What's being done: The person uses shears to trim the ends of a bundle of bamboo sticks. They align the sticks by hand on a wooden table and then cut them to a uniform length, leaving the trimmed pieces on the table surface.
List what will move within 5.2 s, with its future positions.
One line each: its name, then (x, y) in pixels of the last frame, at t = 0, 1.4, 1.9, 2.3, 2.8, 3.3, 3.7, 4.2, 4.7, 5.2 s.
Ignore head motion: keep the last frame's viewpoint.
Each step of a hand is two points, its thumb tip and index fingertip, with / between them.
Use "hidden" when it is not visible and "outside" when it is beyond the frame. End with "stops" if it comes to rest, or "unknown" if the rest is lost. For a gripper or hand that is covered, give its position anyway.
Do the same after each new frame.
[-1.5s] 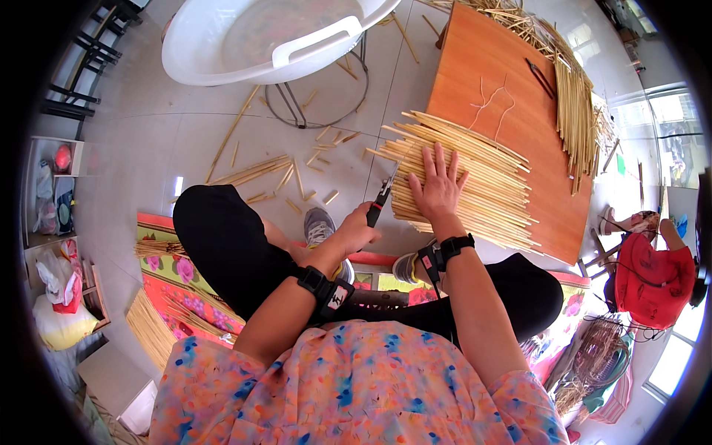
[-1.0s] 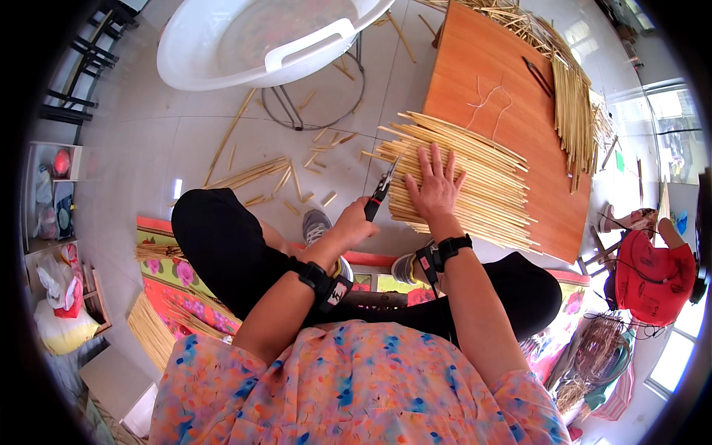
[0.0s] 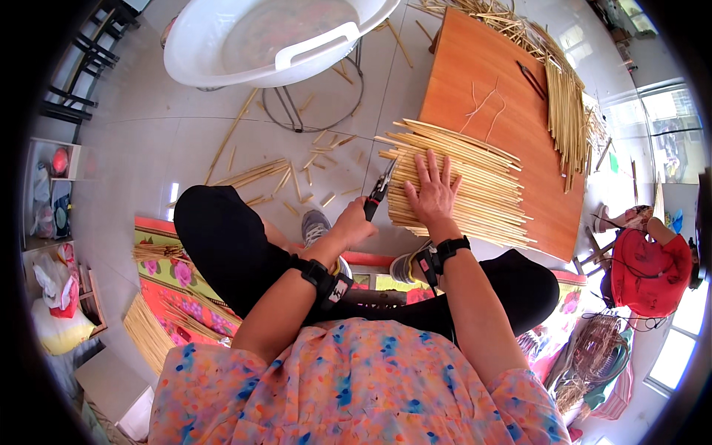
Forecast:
black and red pruning shears: (378, 191) (378, 192) (375, 193) (374, 195) (378, 194) (381, 189) (381, 190) (376, 198) (367, 201) (377, 197)
left hand: (370, 228)/(368, 200) (374, 224)/(375, 203) (369, 225)/(365, 211) (371, 234)/(365, 218) (367, 232)/(365, 202) (371, 225)/(370, 201) (367, 224)/(367, 196) (368, 230)/(365, 206) (364, 234)/(356, 218) (365, 232)/(361, 204)

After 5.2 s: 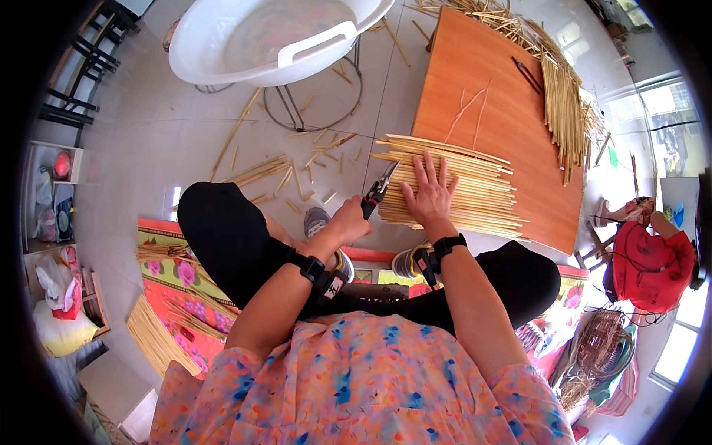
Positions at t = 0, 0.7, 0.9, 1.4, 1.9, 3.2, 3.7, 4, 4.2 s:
left hand: (367, 227)/(361, 200) (368, 222)/(366, 197) (366, 225)/(363, 200) (356, 222)/(359, 196) (357, 225)/(358, 196) (356, 225)/(361, 202) (357, 223)/(361, 196) (354, 218)/(360, 196) (353, 216)/(359, 196)

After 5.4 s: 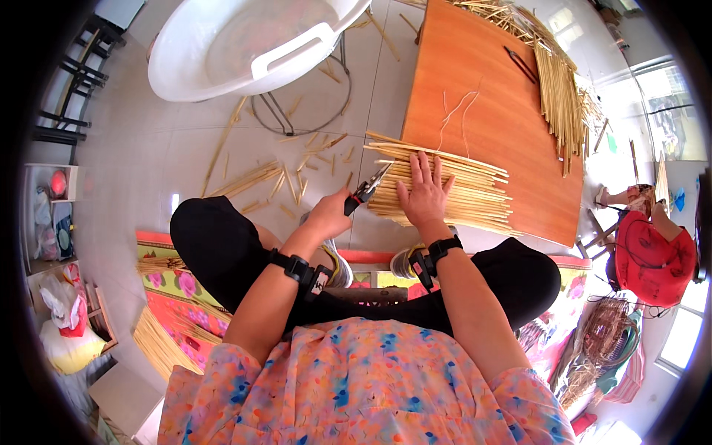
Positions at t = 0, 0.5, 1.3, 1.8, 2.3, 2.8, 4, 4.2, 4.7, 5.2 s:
black and red pruning shears: (364, 191) (402, 110) (444, 84) (444, 84) (444, 84) (444, 84) (444, 84) (444, 84) (444, 84) (436, 83)
left hand: (344, 221)/(349, 200) (385, 140)/(382, 108) (434, 150)/(421, 148) (436, 142)/(431, 140) (440, 139)/(435, 141) (439, 137)/(436, 138) (381, 157)/(378, 167) (392, 150)/(384, 166) (420, 115)/(405, 100) (421, 106)/(417, 94)
right hand: (400, 182)/(415, 155) (397, 182)/(413, 155) (393, 190)/(415, 164) (404, 183)/(436, 154) (405, 177)/(439, 154) (406, 174)/(435, 154) (399, 170)/(425, 149) (397, 170)/(423, 149) stops

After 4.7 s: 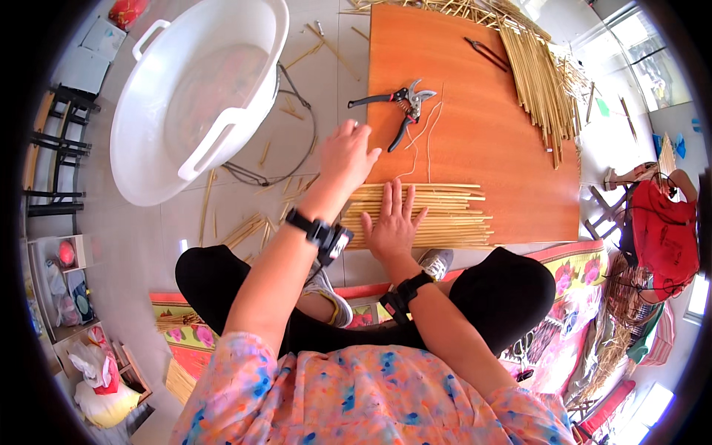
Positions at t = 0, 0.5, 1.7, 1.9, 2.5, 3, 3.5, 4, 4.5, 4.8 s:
black and red pruning shears: (400, 105) (395, 104) (317, 238) (323, 231) (333, 226) (335, 227) (326, 234) (338, 216) stops
left hand: (380, 149)/(362, 135) (383, 134)/(378, 120) (309, 270)/(307, 266) (315, 262)/(311, 258) (323, 257)/(318, 250) (325, 256)/(323, 240) (316, 267)/(315, 243) (329, 250)/(329, 229) stops

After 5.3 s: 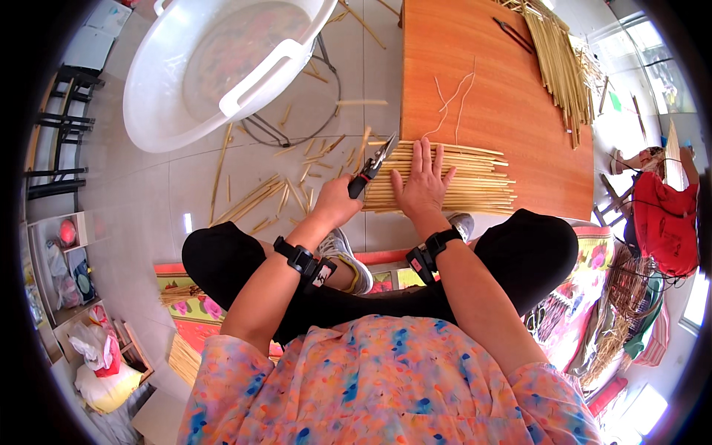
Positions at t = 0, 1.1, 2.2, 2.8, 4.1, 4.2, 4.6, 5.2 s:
black and red pruning shears: (369, 170) (332, 159) (340, 144) (401, 125) (408, 220) stops
string-tied mat of bamboo sticks: (435, 178) (445, 175) (472, 144) (479, 142) (484, 156) stops
left hand: (356, 203)/(352, 187) (335, 196)/(339, 179) (341, 188)/(346, 162) (391, 176)/(402, 146) (388, 254)/(398, 237) (385, 256)/(395, 239) (376, 250)/(389, 233) (376, 237)/(399, 221)

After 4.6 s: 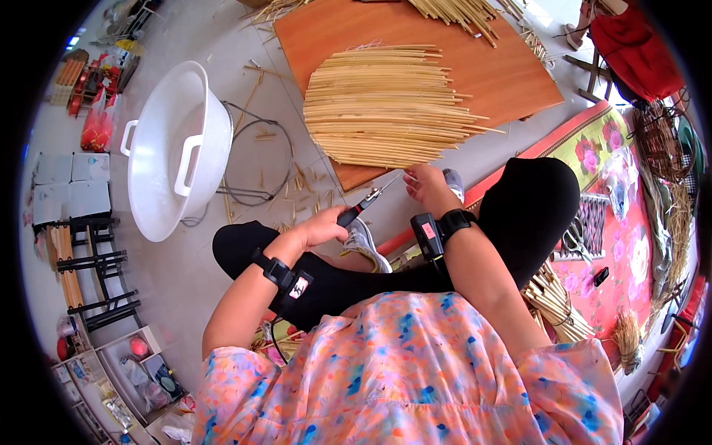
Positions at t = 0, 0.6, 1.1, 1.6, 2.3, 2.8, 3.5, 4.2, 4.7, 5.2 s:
black and red pruning shears: (360, 206) (368, 202) (368, 204) (369, 201) (371, 203) (375, 202) (374, 203) (373, 204) (378, 203) (381, 203)
left hand: (346, 237)/(357, 220) (345, 228)/(366, 207) (349, 229)/(366, 200) (346, 227)/(368, 199) (348, 228)/(369, 198) (353, 228)/(368, 204) (352, 225)/(368, 203) (352, 229)/(369, 205) (359, 228)/(377, 204) (363, 227)/(377, 204)
right hand: (409, 165)/(408, 165) (418, 181)/(419, 178) (419, 183)/(421, 180) (420, 184)/(422, 181) (419, 184)/(423, 180) (429, 178)/(428, 180) stops

